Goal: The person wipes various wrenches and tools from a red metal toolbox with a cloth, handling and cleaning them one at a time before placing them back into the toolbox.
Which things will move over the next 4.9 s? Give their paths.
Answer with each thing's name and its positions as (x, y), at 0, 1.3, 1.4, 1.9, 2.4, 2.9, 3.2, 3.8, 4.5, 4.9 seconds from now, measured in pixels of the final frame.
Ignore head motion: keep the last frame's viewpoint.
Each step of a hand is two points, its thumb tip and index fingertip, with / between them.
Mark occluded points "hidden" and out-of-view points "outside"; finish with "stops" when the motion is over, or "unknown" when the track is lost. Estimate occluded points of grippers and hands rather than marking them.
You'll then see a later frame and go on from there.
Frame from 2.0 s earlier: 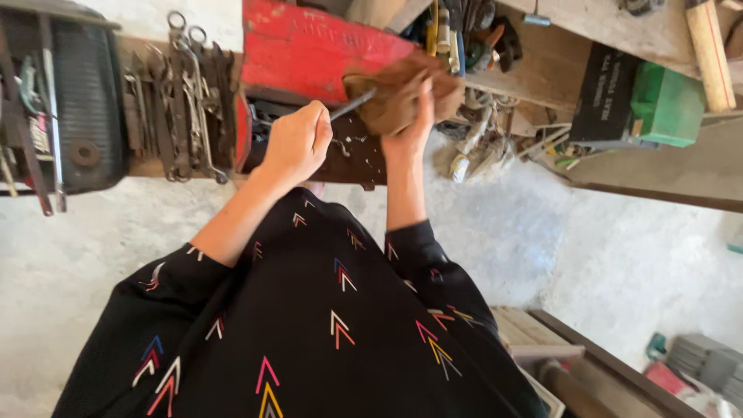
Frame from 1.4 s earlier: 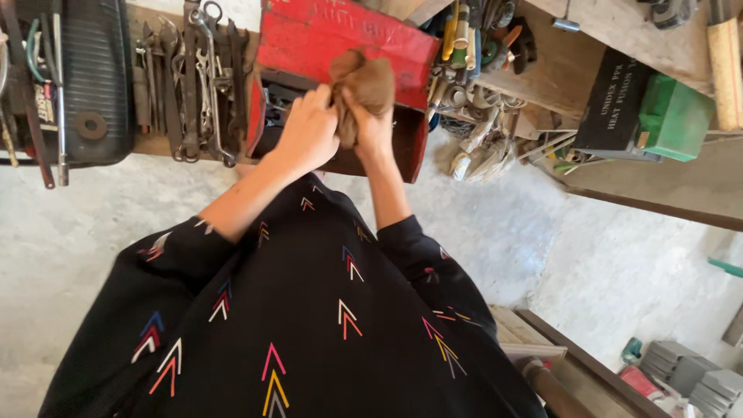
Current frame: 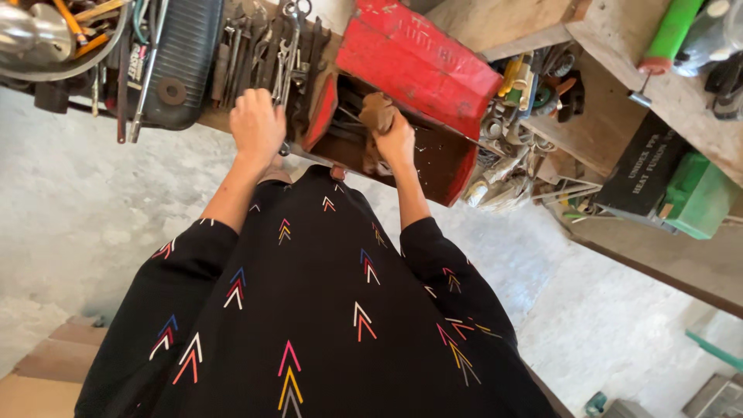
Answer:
brown cloth: (376, 118) (446, 102) (409, 98) (455, 114) (506, 115) (482, 111) (502, 129) (497, 124) (486, 116) (448, 120)
long shiny silver ring wrench: (288, 77) (414, 78) (455, 93) (504, 125) (477, 144) (450, 135) (456, 145) (451, 152) (443, 152) (468, 128)
left hand: (283, 108)/(269, 100) (361, 120)/(364, 113) (389, 127)/(391, 123) (419, 149)/(410, 155) (409, 161)/(396, 163) (378, 153)/(364, 154) (367, 150)/(354, 169) (370, 153)/(355, 153) (360, 154)/(343, 157) (386, 145)/(377, 154)
right hand: (372, 128)/(385, 107) (495, 113)/(478, 91) (452, 113)/(446, 89) (481, 126)/(470, 112) (536, 111)/(526, 99) (511, 111)/(509, 97) (536, 128)/(533, 112) (523, 106)/(514, 105) (467, 115)/(492, 106) (479, 130)/(468, 105)

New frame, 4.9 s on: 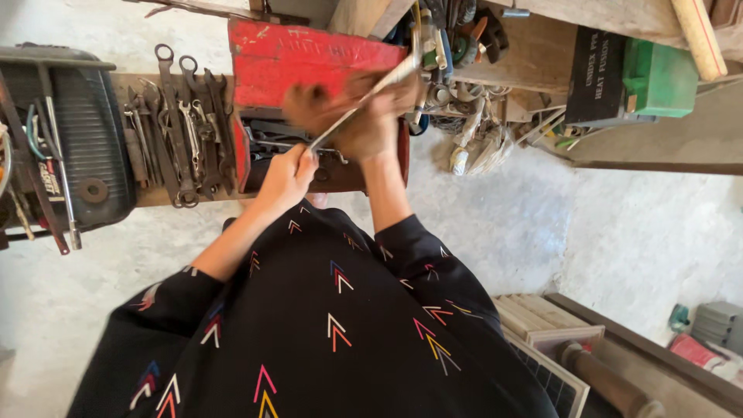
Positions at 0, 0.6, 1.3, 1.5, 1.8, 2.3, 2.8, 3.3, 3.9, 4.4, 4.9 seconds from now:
brown cloth: (348, 107) (322, 132) (352, 126) (343, 117) (338, 118) (335, 126) (340, 131) (332, 90) (354, 70) (423, 70) (380, 98)
long shiny silver ring wrench: (358, 107) (294, 99) (257, 118) (253, 104) (267, 121) (261, 90) (225, 57) (345, 56) (336, 107) (335, 102) (252, 94)
left hand: (309, 153)/(308, 164) (278, 66)/(294, 81) (241, 87)/(265, 121) (242, 78)/(262, 113) (275, 97)/(284, 128) (265, 76)/(273, 100) (302, 95)/(309, 102) (312, 113)/(319, 126) (318, 137)/(319, 159) (299, 144)/(301, 155) (300, 101)/(304, 94)
right hand: (379, 103)/(361, 85) (308, 131)/(308, 99) (366, 80)/(350, 96) (329, 104)/(342, 90) (339, 89)/(335, 91) (338, 100)/(326, 107) (350, 135)/(343, 111) (369, 79)/(349, 61) (386, 46)/(389, 28) (456, 65)/(473, 43) (397, 86)/(409, 79)

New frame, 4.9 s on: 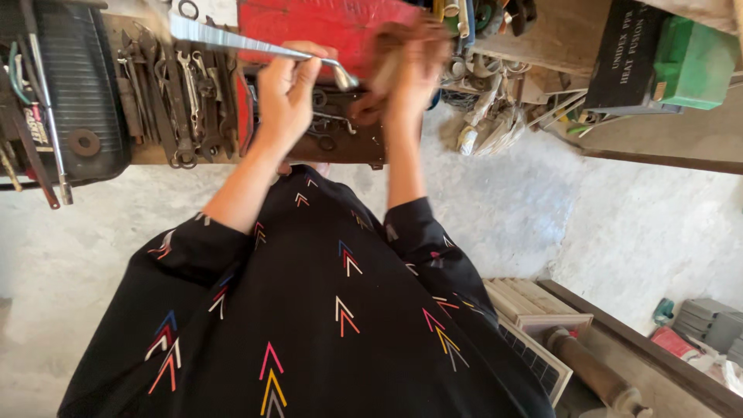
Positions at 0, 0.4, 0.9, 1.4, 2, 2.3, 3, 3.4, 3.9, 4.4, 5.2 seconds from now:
brown cloth: (395, 64) (426, 109) (397, 113) (358, 107) (318, 88) (328, 97) (372, 82) (438, 60) (406, 81) (415, 57) (445, 31)
long shiny silver ring wrench: (258, 45) (335, 103) (320, 99) (313, 90) (303, 93) stops
long dark ring wrench: (176, 87) (176, 87) (176, 87) (176, 87) (176, 87) (165, 76) (283, 34) (427, 58) (463, 46) (427, 53) (398, 77)
left hand: (311, 57)/(315, 50) (306, 108)/(311, 103) (290, 101)/(288, 102) (291, 101)/(288, 95) (205, 112)/(188, 114) (207, 108)/(191, 110) (285, 113)/(270, 110) (350, 133)/(345, 129) (370, 108)/(364, 116) (349, 142)/(326, 145) (334, 130)/(325, 144)
right hand: (414, 51)/(427, 45) (445, 114)/(442, 77) (385, 111)/(422, 90) (348, 109)/(373, 82) (316, 83)/(331, 54) (329, 93)/(344, 68) (423, 71)/(402, 50) (446, 52)/(429, 41) (401, 90)/(384, 80) (450, 51)/(425, 33) (447, 20)/(431, 20)

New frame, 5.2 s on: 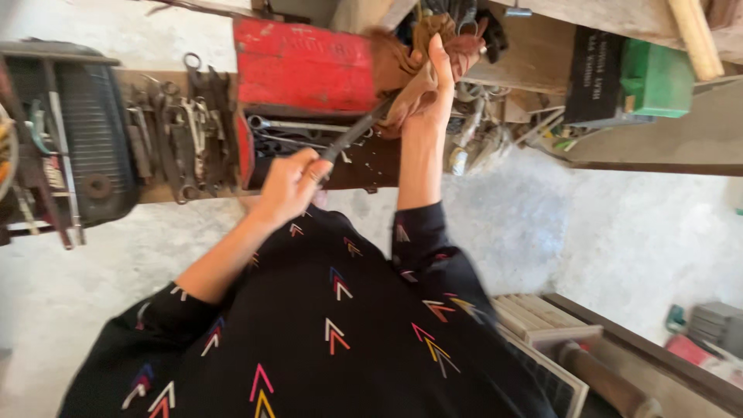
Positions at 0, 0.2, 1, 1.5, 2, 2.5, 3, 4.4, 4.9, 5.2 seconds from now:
brown cloth: (420, 67) (344, 106) (347, 103) (376, 118) (381, 121) (383, 107) (381, 104) (377, 88) (356, 95) (384, 125)
long dark ring wrench: (377, 114) (375, 94) (331, 122) (357, 137) (355, 120) (335, 128) (320, 123) (339, 125) (325, 115) (327, 125)
left hand: (326, 162)/(318, 175) (319, 150)/(310, 158) (306, 170)/(287, 150) (321, 145)/(310, 183) (321, 155)/(313, 168) (304, 140)/(291, 169) (295, 150)/(273, 165) (315, 146)/(306, 164) (303, 141)/(295, 162) (295, 150)/(287, 165)
right hand: (422, 58)/(407, 58) (350, 90)/(350, 88) (356, 89)/(363, 90) (442, 120)/(422, 80) (390, 93)/(404, 78) (435, 60)/(412, 63) (351, 90)/(368, 74) (347, 83)/(359, 83) (358, 86)/(398, 60) (400, 103)/(431, 62)

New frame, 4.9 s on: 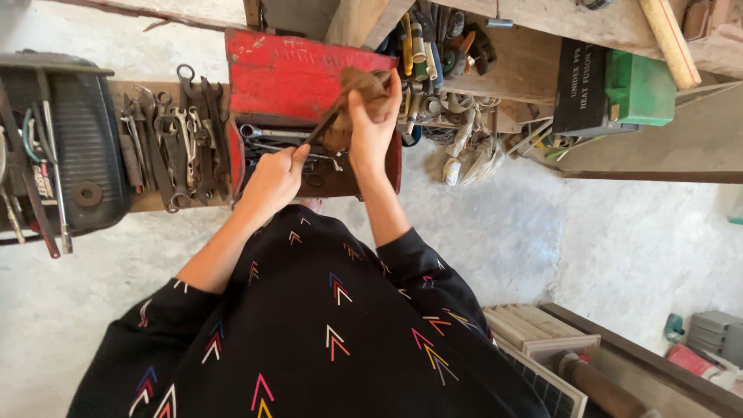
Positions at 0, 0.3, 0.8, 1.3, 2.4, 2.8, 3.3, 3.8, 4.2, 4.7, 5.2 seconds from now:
brown cloth: (358, 102) (385, 131) (423, 73) (334, 102) (377, 123) (324, 144) (402, 138) (378, 150) (351, 150) (420, 133) (318, 186)
long dark ring wrench: (327, 120) (329, 129) (349, 156) (334, 117) (270, 119) (239, 115) (307, 134) (301, 145) (293, 145) stops
left hand: (305, 145)/(296, 166) (297, 154)/(289, 169) (309, 170)/(296, 191) (315, 146)/(295, 153) (171, 71)/(194, 108) (165, 91)/(174, 111) (246, 111)/(255, 126) (260, 140)/(255, 133) (241, 138)/(240, 135) (244, 139)/(240, 132) (244, 139)/(244, 138)
right hand: (360, 93)/(399, 69) (400, 110)/(432, 71) (439, 75)/(411, 58) (338, 115)/(349, 94) (364, 124)/(381, 110) (350, 119)/(332, 123) (399, 136)/(408, 122) (372, 150)/(380, 142) (339, 156)/(356, 137) (425, 139)/(443, 128) (323, 177)/(320, 158)

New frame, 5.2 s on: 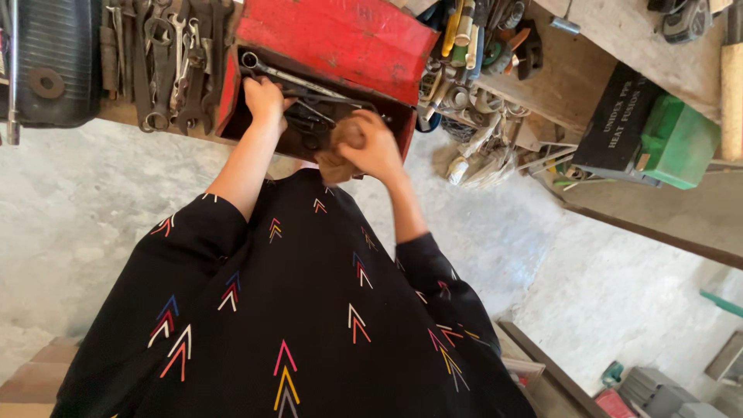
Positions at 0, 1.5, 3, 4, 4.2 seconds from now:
brown cloth: (340, 149) (339, 109) (340, 110) (425, 104) (399, 102)
long dark ring wrench: (316, 99) (308, 84) hidden hidden hidden
short flat gray wrench: hidden hidden hidden (348, 110) (380, 98)
left hand: (267, 76)/(268, 74) (178, 84)/(161, 76) (331, 139)/(335, 146) (316, 124)/(318, 111) (348, 120)/(352, 118)
right hand: (349, 141)/(351, 120) (356, 96)/(365, 76) (325, 117)/(351, 82) (463, 102)/(439, 82) (448, 109)/(403, 72)

